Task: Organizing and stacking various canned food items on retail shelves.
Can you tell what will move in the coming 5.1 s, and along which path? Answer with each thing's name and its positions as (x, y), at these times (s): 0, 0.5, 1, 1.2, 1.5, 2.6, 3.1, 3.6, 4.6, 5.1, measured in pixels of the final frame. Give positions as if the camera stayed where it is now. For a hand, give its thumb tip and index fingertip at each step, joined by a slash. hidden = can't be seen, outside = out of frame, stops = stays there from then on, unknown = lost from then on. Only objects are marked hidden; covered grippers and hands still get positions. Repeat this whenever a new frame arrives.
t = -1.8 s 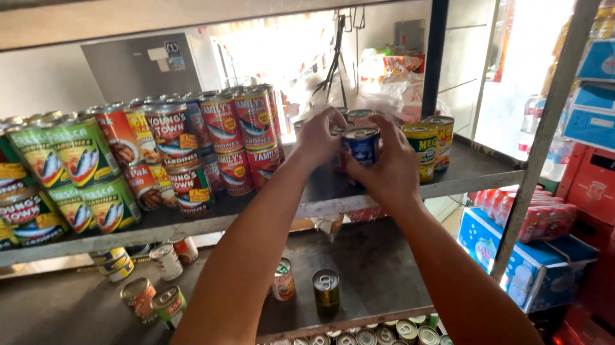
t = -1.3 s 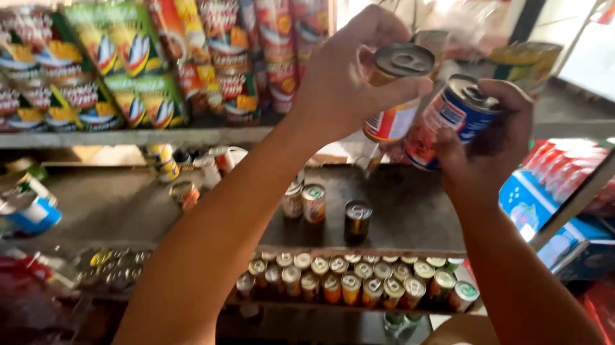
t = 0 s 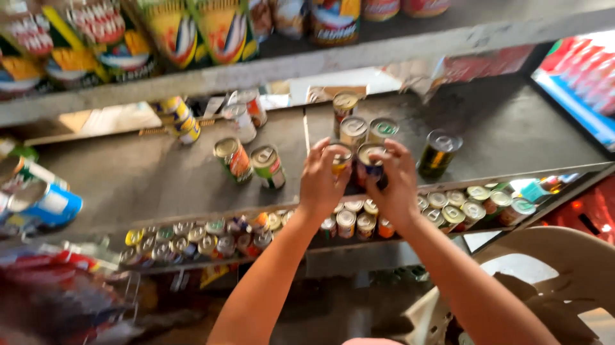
yellow can with red and white label: (338, 159) hidden hidden hidden hidden hidden hidden hidden (344, 134) (344, 134)
blue can with red picture: (370, 165) (370, 150) (370, 134) stops
red and white can: hidden outside hidden hidden hidden hidden outside (561, 109) (357, 160) (353, 154)
dark red sardine can: hidden hidden hidden hidden hidden hidden outside (568, 59) (382, 154) (384, 155)
pink and white can with green tab: hidden outside outside outside outside outside outside (601, 113) (418, 176) (433, 162)
left hand: (348, 166)/(342, 151) (468, 118)/(482, 90) outside outside outside outside outside (569, 123)/(572, 71) (365, 174)/(362, 151) (368, 165)/(363, 142)
right hand: (370, 177)/(375, 154) (469, 115)/(485, 90) outside outside outside outside outside (558, 101)/(608, 5) (376, 165)/(380, 132) (387, 144)/(395, 120)

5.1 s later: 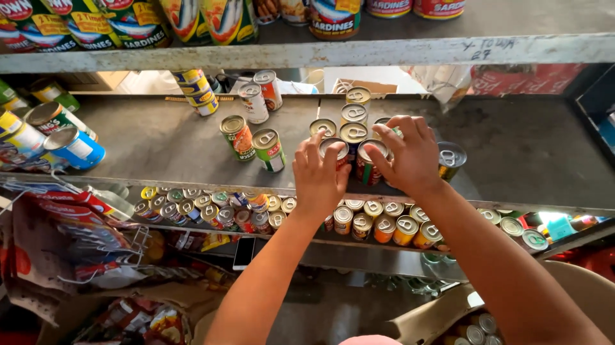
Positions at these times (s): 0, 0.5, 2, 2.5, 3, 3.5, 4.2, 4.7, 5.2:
pink and white can with green tab: (406, 172) (420, 151) stops
green Mega can with yellow lid: outside outside outside (374, 189) (352, 170) (353, 163) (358, 165) stops
yellow-orange Wow Ulam can: outside outside hidden (425, 173) (397, 174) (401, 167) (403, 161) (420, 171) (420, 171)
left hand: (347, 167)/(343, 144) (519, 76)/(531, 46) outside (387, 212)/(370, 161) (367, 183)/(338, 151) (363, 182)/(355, 156) (353, 186)/(348, 180) (358, 201)/(360, 189) (306, 244)/(306, 237)
right hand: (367, 150)/(377, 128) (535, 52)/(526, 39) unknown

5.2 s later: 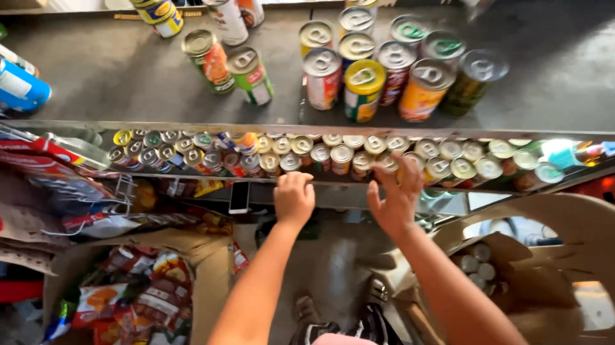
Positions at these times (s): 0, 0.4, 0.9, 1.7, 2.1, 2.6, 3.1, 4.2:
red Young's Town sardine can: hidden (304, 167) (304, 167) (312, 186) (317, 174) (315, 163) (315, 114) (310, 131)
green and red Young's Town sardine can: hidden (335, 159) (335, 159) (337, 180) (344, 165) (362, 129) (363, 71) (356, 61)
left hand: (310, 185)/(310, 178) (313, 194)/(311, 181) (306, 199)/(297, 179) (311, 214)/(303, 213) (317, 207)/(297, 202) (317, 207)/(289, 204) (319, 144)/(295, 135) (284, 170)/(279, 169)
right hand: (373, 181)/(376, 163) (326, 202)/(326, 184) (335, 200)/(335, 170) (324, 215)/(328, 210) (325, 207)/(338, 203) (334, 200)/(348, 203) (331, 151)/(351, 152) (331, 132)/(336, 131)

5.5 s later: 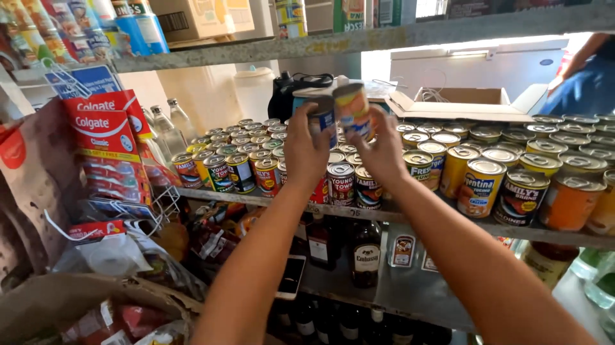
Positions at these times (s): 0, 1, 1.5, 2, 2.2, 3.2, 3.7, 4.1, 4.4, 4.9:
blue and white can: (321, 120) outside outside outside stops
yellow-orange can with blue lettering: (353, 111) outside outside outside outside stops
red Young's Town sardine can: (340, 184) (340, 184) (340, 184) (340, 184) (340, 184) (349, 183) outside outside outside outside
black Family's sardine can: (368, 188) (368, 188) (368, 188) (368, 188) (368, 188) (385, 182) outside outside outside outside
left hand: (327, 131)/(313, 106) outside outside (400, 41)/(384, 18) (373, 109)/(363, 90) (356, 194)/(346, 185) (448, 16)/outside outside outside outside
right hand: (349, 136)/(367, 107) outside outside unknown

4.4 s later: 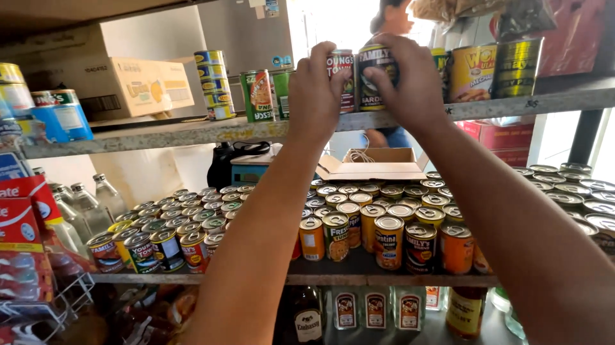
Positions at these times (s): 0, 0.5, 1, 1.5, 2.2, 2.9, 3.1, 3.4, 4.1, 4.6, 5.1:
red Young's Town sardine can: (340, 80) (341, 81) (335, 93) stops
black Family's sardine can: (378, 79) (371, 77) (379, 88) (378, 100) (378, 100) hidden hidden hidden hidden hidden hidden
red and yellow can: (291, 242) (291, 242) (291, 242) (291, 242) (281, 247) (340, 79) (371, 68) (380, 76) (374, 80) (377, 92) (377, 92)
orange can with white barcode: (311, 239) (311, 239) (311, 239) (311, 239) (310, 243) (387, 55) (413, 48) (406, 69) (399, 77) hidden hidden
left hand: (348, 72)/(331, 46) (349, 76)/(334, 56) (328, 111)/(316, 96) (287, 250)/(283, 230) (293, 260)/(279, 249) (354, 105)/(331, 84) (377, 72)/(361, 47) (387, 69)/(372, 51) (378, 77)/(361, 55) (370, 107)/(362, 103) (361, 256)/(347, 232)
right hand: (368, 74)/(379, 40) (369, 78)/(369, 50) (379, 88)/(383, 73) (311, 239)/(308, 215) (307, 257)/(311, 241) (370, 78)/(393, 48) (402, 56)/(422, 24) (399, 68)/(410, 43) (389, 80)/(409, 43) (396, 102)/(413, 88) (380, 250)/(388, 224)

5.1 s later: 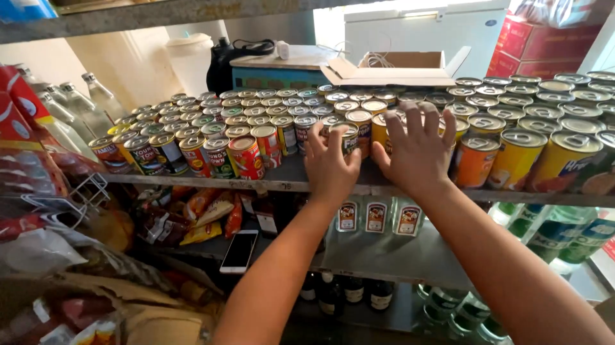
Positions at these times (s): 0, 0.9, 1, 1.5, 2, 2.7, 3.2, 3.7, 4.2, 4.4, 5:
green Fresca tuna can: (344, 140) (354, 153) (359, 145) outside outside outside outside outside hidden hidden hidden
orange Argentina can: (392, 147) (391, 166) (401, 157) outside outside outside hidden hidden hidden hidden hidden
black Family's sardine can: (432, 150) (432, 150) (432, 150) (432, 150) (432, 150) (432, 150) (432, 150) (432, 150) (432, 150) (432, 150) (429, 164)
left hand: (357, 149)/(344, 124) (363, 168)/(333, 133) (365, 164)/(337, 125) outside outside outside outside outside (416, 94)/(412, 64) (393, 139)/(387, 115) (393, 151)/(379, 140)
right hand: (378, 143)/(390, 114) (378, 178)/(401, 139) (380, 172)/(414, 129) outside outside outside outside outside (428, 97)/(438, 66) (419, 162)/(430, 144) (411, 176)/(428, 151)

